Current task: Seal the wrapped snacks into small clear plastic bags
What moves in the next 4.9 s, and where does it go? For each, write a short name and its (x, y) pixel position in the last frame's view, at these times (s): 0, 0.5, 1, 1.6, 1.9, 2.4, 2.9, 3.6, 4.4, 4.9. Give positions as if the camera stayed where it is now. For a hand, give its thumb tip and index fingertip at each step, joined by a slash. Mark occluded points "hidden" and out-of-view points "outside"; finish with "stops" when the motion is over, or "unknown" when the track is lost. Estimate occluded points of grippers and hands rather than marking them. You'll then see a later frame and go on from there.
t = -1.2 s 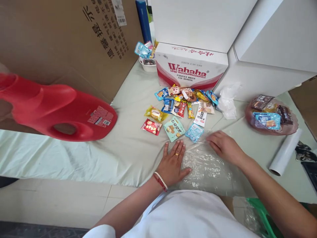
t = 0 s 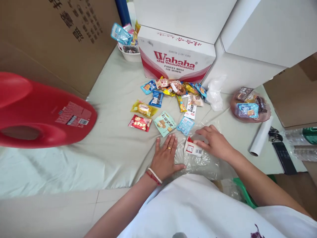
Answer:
clear plastic wrap sheet: (198, 157) (204, 152) (203, 147) (202, 157) (202, 156) (196, 156) (197, 156) (194, 158) (193, 145) (196, 140)
red snack packet: (140, 123) (140, 123) (140, 118) (192, 148) (192, 149) (193, 149) (191, 149) (196, 150) (196, 149) (193, 148)
left hand: (186, 165)/(178, 139) (187, 167)/(177, 140) (186, 166)/(177, 139) (180, 159)/(177, 137) (169, 161)/(181, 151) (169, 160)/(176, 157) (170, 161)/(177, 156) (165, 171)/(179, 162) (174, 147)/(169, 157) (167, 146)/(165, 143)
right hand: (193, 144)/(192, 135) (184, 149)/(179, 141) (155, 122)/(147, 118) (195, 152)/(192, 141) (197, 165)/(194, 147) (195, 161)/(195, 144) (193, 157)/(188, 143) (203, 169)/(199, 152) (211, 144)/(208, 142) (197, 152)/(189, 147)

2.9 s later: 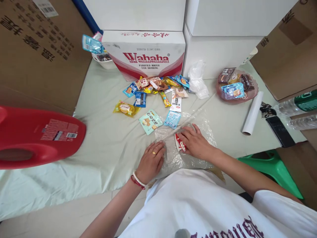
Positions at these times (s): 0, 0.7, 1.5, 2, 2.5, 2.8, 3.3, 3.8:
clear plastic wrap sheet: (187, 147) (184, 149) (182, 137) (185, 131) (192, 129) (191, 130) (192, 133) (192, 135)
left hand: (162, 156)/(168, 150) (158, 166)/(170, 155) (162, 142)/(159, 152) (153, 142)/(150, 139) (175, 145)/(181, 136) (157, 149)/(163, 145) (181, 150)/(186, 140) (181, 147)/(188, 140)
right hand: (184, 149)/(177, 135) (192, 158)/(186, 142) (200, 132)/(196, 131) (186, 143)/(178, 140) (187, 138)/(181, 127) (186, 138)/(182, 134) (186, 139)/(185, 139) (185, 124)/(184, 117)

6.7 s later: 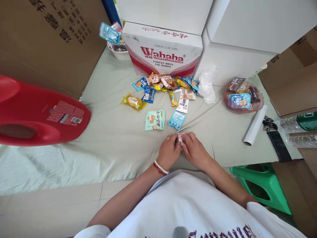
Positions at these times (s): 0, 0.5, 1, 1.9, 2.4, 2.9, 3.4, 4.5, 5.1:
clear plastic wrap sheet: (180, 138) (201, 135) (215, 119) (237, 95) stops
red snack packet: (180, 138) (200, 134) (215, 119) (237, 95) stops
clear plastic wrap sheet: hidden hidden hidden (205, 94) (205, 92) (193, 125) (188, 137) (179, 139) (173, 143)
left hand: (177, 143)/(179, 138) (188, 149)/(193, 143) (162, 150)/(165, 147) (163, 154)/(169, 151) (164, 152)/(169, 152) (181, 143)/(182, 138) (185, 137)/(184, 139) (174, 141)/(170, 136) (168, 141)/(165, 139)
right hand: (183, 144)/(179, 139) (211, 137)/(209, 128) unknown

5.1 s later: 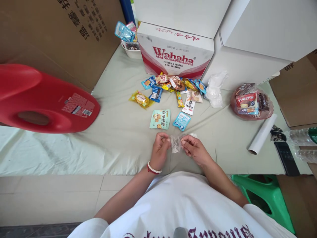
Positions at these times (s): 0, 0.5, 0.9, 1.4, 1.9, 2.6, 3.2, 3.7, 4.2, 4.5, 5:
clear plastic wrap sheet: (177, 143) (180, 133) (178, 144) (194, 135) (186, 143) (186, 140) (184, 140) (186, 139) (190, 142) (196, 146) (190, 152)
left hand: (172, 140)/(169, 138) (168, 133)/(162, 136) (149, 147)/(151, 150) (192, 138)/(189, 131) (185, 130)/(187, 133) (177, 130)/(178, 134) (175, 129)/(177, 136) (166, 126)/(166, 134) (171, 141)/(170, 135) (178, 151)/(179, 138) (178, 154)/(173, 136)
right hand: (181, 141)/(182, 144) (202, 139)/(202, 142) (211, 134)/(210, 138) (210, 126)/(206, 130) (223, 116)/(220, 119) (201, 135)/(199, 135) (189, 142)/(188, 143) (210, 138)/(208, 140) (216, 138)/(215, 141) (216, 140)/(216, 143) (194, 146)/(190, 137)

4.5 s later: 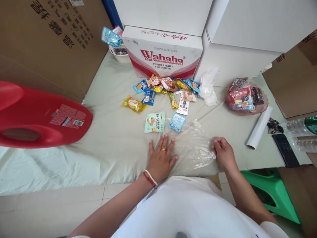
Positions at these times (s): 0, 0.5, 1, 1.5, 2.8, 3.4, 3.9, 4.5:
clear plastic wrap sheet: (193, 147) (187, 153) (190, 150) (187, 149) (191, 153) (186, 156) (185, 150) (186, 152)
pale pink snack packet: (190, 97) (190, 97) (189, 95) (182, 144) (181, 146) hidden hidden hidden
light blue snack packet: (177, 122) (177, 122) (177, 122) (177, 122) (180, 126) (178, 142) (174, 148) (178, 147)
left hand: (176, 153)/(176, 139) (175, 156)/(169, 138) (175, 160)/(169, 139) (176, 161)/(167, 138) (174, 161)/(165, 140) (165, 154)/(163, 140) (161, 153)/(158, 139) (157, 159)/(167, 151)
right hand: (213, 139)/(214, 142) (192, 147)/(186, 138) (191, 98)/(188, 95) (187, 142)/(187, 144) (177, 127)/(176, 119) (183, 136)/(189, 138) (181, 155)/(169, 141) (187, 156)/(176, 142)

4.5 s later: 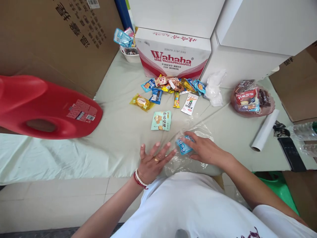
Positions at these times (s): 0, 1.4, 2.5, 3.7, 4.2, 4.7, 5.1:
clear plastic wrap sheet: (191, 151) (183, 141) (189, 137) (188, 140) (184, 140) (185, 141) (184, 138)
light blue snack packet: (184, 145) (187, 142) (184, 141) (184, 140) (181, 139) stops
left hand: (163, 156)/(172, 149) (171, 154)/(169, 156) (182, 146)/(186, 142) (182, 147)/(186, 143) (171, 148)/(180, 145) (166, 141)/(164, 140) (187, 148)/(189, 138)
right hand: (192, 155)/(181, 140) (190, 136)/(189, 138) (201, 126)/(200, 125) (182, 121)/(182, 121) (187, 147)/(182, 150) (185, 150)/(174, 148) (192, 148)/(185, 147)

